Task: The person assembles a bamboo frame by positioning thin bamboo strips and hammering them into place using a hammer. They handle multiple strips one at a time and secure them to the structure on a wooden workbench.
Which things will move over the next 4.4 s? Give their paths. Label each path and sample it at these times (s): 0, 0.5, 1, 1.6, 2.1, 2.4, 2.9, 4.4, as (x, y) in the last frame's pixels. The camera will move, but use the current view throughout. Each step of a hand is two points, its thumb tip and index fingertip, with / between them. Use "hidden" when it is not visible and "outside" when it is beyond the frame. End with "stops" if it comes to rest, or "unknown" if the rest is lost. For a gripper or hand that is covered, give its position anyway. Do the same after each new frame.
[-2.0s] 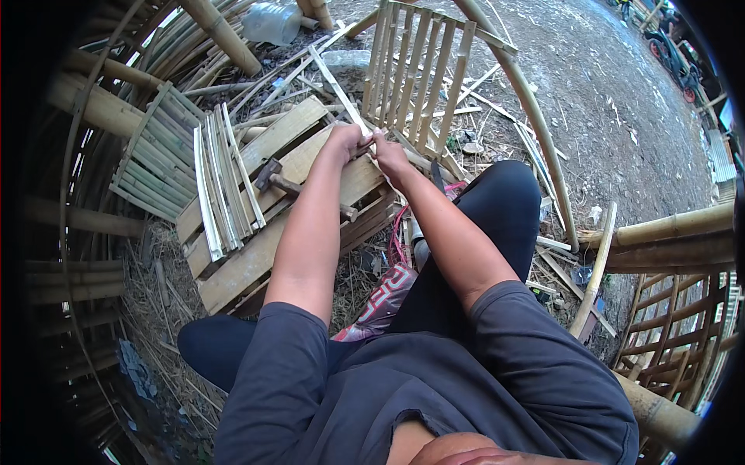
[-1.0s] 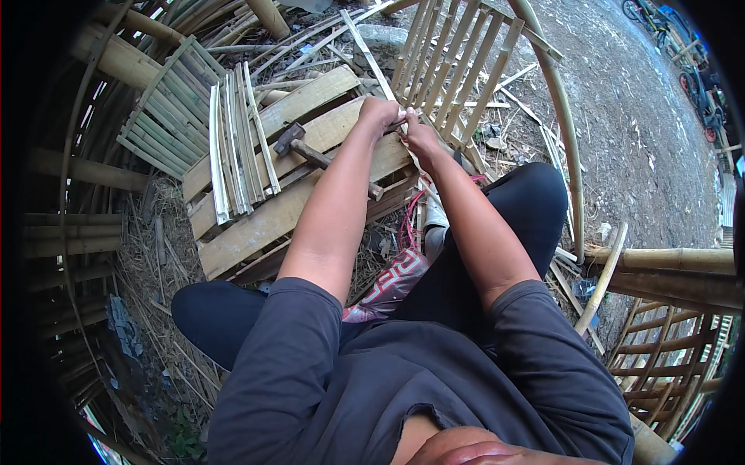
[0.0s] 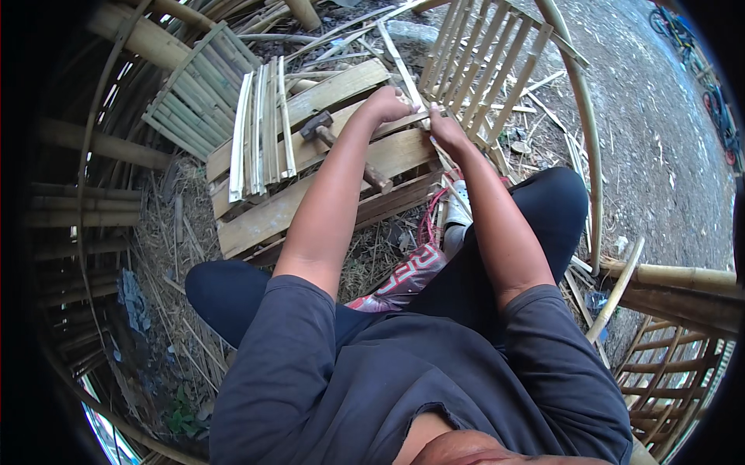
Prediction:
hammer with wooden handle: (333, 142) (333, 142) (333, 142) (337, 134) (337, 130) (337, 130) (341, 129) (298, 165)
thin pale bamboo strip: (411, 88) (407, 88) (392, 68) stops
left hand: (420, 109)/(403, 98) (270, 189)/(268, 169) (295, 195)/(294, 174) (281, 151)/(284, 129) (318, 191)/(310, 150) (315, 184)/(307, 153) (269, 159)/(260, 143) (283, 152)/(290, 139)
right hand: (430, 103)/(431, 126) (428, 110)/(438, 125) (377, 129)/(407, 137) (371, 148)/(382, 144) (375, 140)/(387, 135) (376, 140)/(382, 136) (370, 141)/(385, 138) (332, 178)/(359, 172)

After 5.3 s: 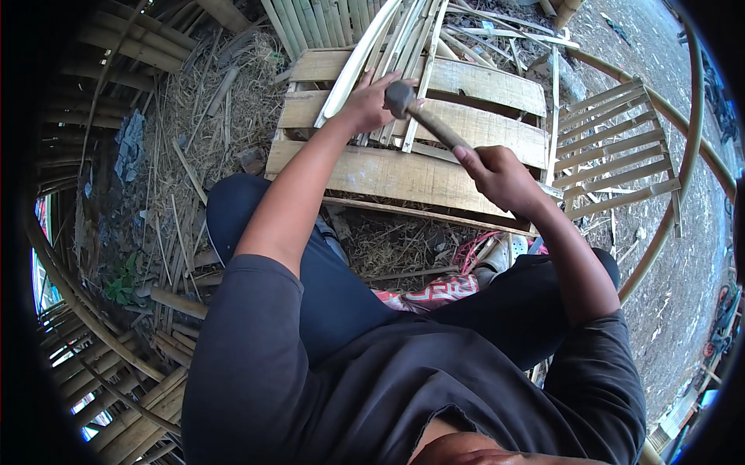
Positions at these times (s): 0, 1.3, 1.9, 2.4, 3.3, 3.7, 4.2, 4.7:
hammer with wooden handle: (435, 127) (436, 156) (425, 157) (439, 160) (416, 178) (428, 170) (449, 151) (451, 162)
left hand: (405, 114)/(419, 94) (409, 97)/(423, 96) (399, 88)/(419, 89) (404, 88)/(421, 88) (397, 88)/(416, 90) (409, 106)/(422, 96) (408, 101)/(422, 98) (405, 95)/(422, 90)
right hand: (455, 150)/(481, 184) (451, 180)/(471, 206) (450, 185)/(472, 194) (458, 180)/(485, 198) (444, 202)/(472, 201) (449, 194)/(475, 201) (462, 176)/(482, 206) (464, 190)/(485, 209)

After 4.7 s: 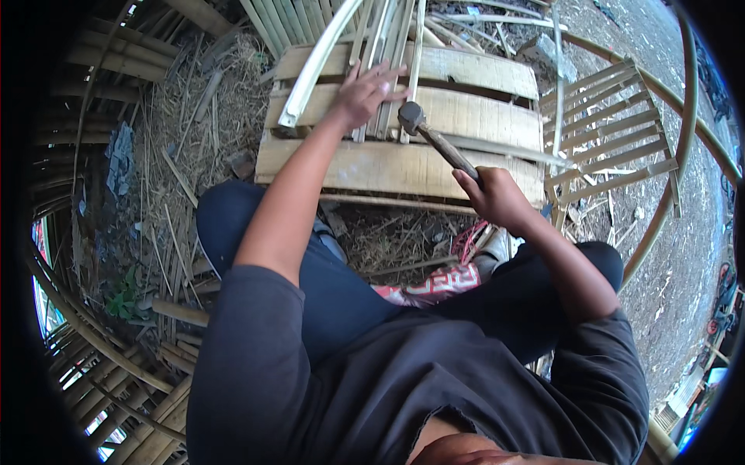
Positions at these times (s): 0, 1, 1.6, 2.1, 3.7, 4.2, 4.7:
hammer with wooden handle: (442, 146) (490, 93) (454, 113) (443, 120) (444, 103) (440, 144) (437, 177)
bamboo slat frame with long crosspiece: (380, 56) (382, 49) (382, 38) stops
left hand: (390, 81)/(408, 75) (368, 135)/(413, 92) (393, 78)/(408, 60) (403, 84)/(417, 70) (393, 81)/(411, 74) (401, 76)/(416, 71) (404, 86)/(414, 74)
right hand: (457, 175)/(481, 194) (493, 117)/(510, 153) (466, 134)/(489, 164) (459, 144)/(485, 168) (460, 132)/(481, 157) (465, 166)/(488, 168) (455, 174)/(476, 159)

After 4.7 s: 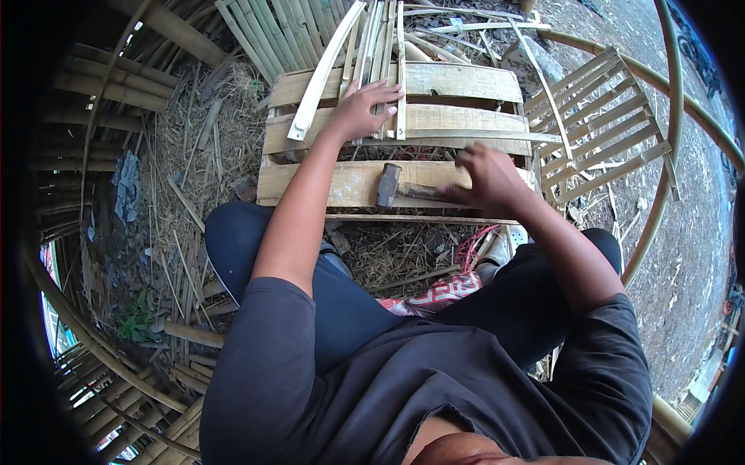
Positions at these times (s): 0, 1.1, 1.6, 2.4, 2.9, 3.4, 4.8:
hammer with wooden handle: (421, 192) (421, 192) (421, 192) (421, 192) (421, 192) (421, 192) (426, 154)
bamboo slat frame with long crosspiece: (372, 67) (368, 77) (363, 75) (333, 88) (299, 128) (307, 119) (307, 110)
left hand: (394, 109)/(402, 96) (312, 101)/(312, 104) (318, 102)/(313, 108) (291, 125)/(290, 132) (274, 173)/(280, 180) (304, 180)/(302, 190) (356, 129)/(364, 103)
right hand: (448, 188)/(467, 172) (450, 130)/(465, 134) (448, 123)/(462, 126) (428, 133)/(448, 133) (421, 141)/(422, 138) (427, 119)/(427, 116) (431, 177)/(460, 197)

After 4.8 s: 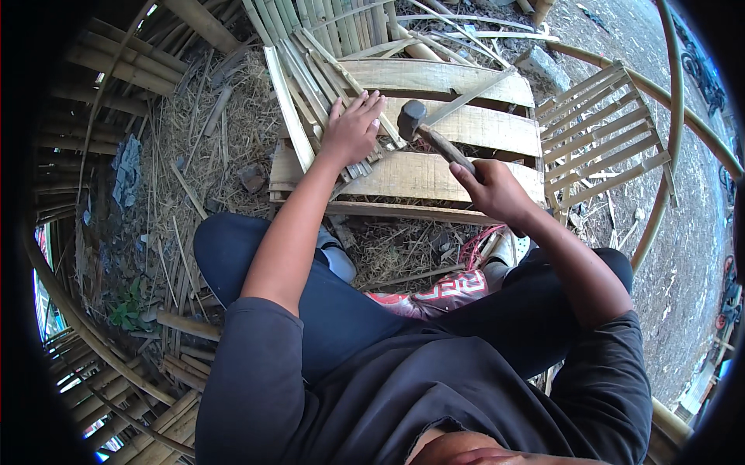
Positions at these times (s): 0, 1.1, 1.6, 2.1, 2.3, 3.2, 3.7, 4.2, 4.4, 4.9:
hammer with wooden handle: (445, 148) (429, 153) (417, 138) (438, 137) (431, 152) (481, 103) (438, 139) (454, 135) (444, 136) (440, 140)
bamboo slat frame with long crosspiece: (326, 99) (321, 100) (309, 100) (320, 96) (321, 96) (322, 96) (322, 96) (330, 108) stops
right hand: (450, 169)/(475, 192) (439, 172)/(466, 185) (431, 164)/(458, 173) (447, 157)/(472, 178) (442, 170)/(468, 186) (481, 123)/(496, 156) (442, 154)/(466, 178) (456, 145)/(482, 179) (447, 145)/(475, 178) (446, 149)/(472, 183)

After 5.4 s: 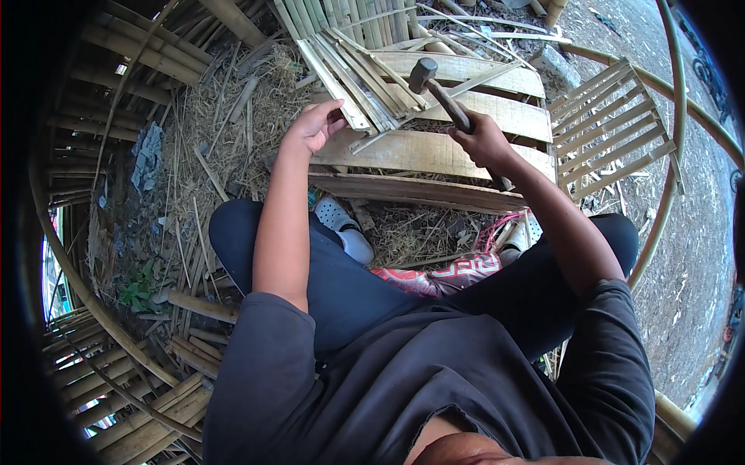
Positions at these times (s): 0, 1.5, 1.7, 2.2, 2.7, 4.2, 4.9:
hammer with wooden handle: (451, 106) (478, 152) (485, 153) (485, 153) (485, 153) (485, 153) (499, 164)
bamboo slat frame with long crosspiece: (356, 81) (360, 76) (363, 74) (365, 81) (366, 80) (363, 129) (365, 117)
left hand: (341, 100)/(344, 100) (337, 80)/(347, 80) (340, 81)/(346, 81) (356, 92)/(358, 91) (372, 99)/(374, 98) (380, 164)/(421, 136) (400, 142)/(423, 119)
right hand: (451, 132)/(454, 115) (484, 165)/(504, 161) (473, 142)/(498, 146) (445, 88)/(442, 97) (457, 69)/(454, 69) (459, 91)/(465, 96) (505, 179)/(507, 162)

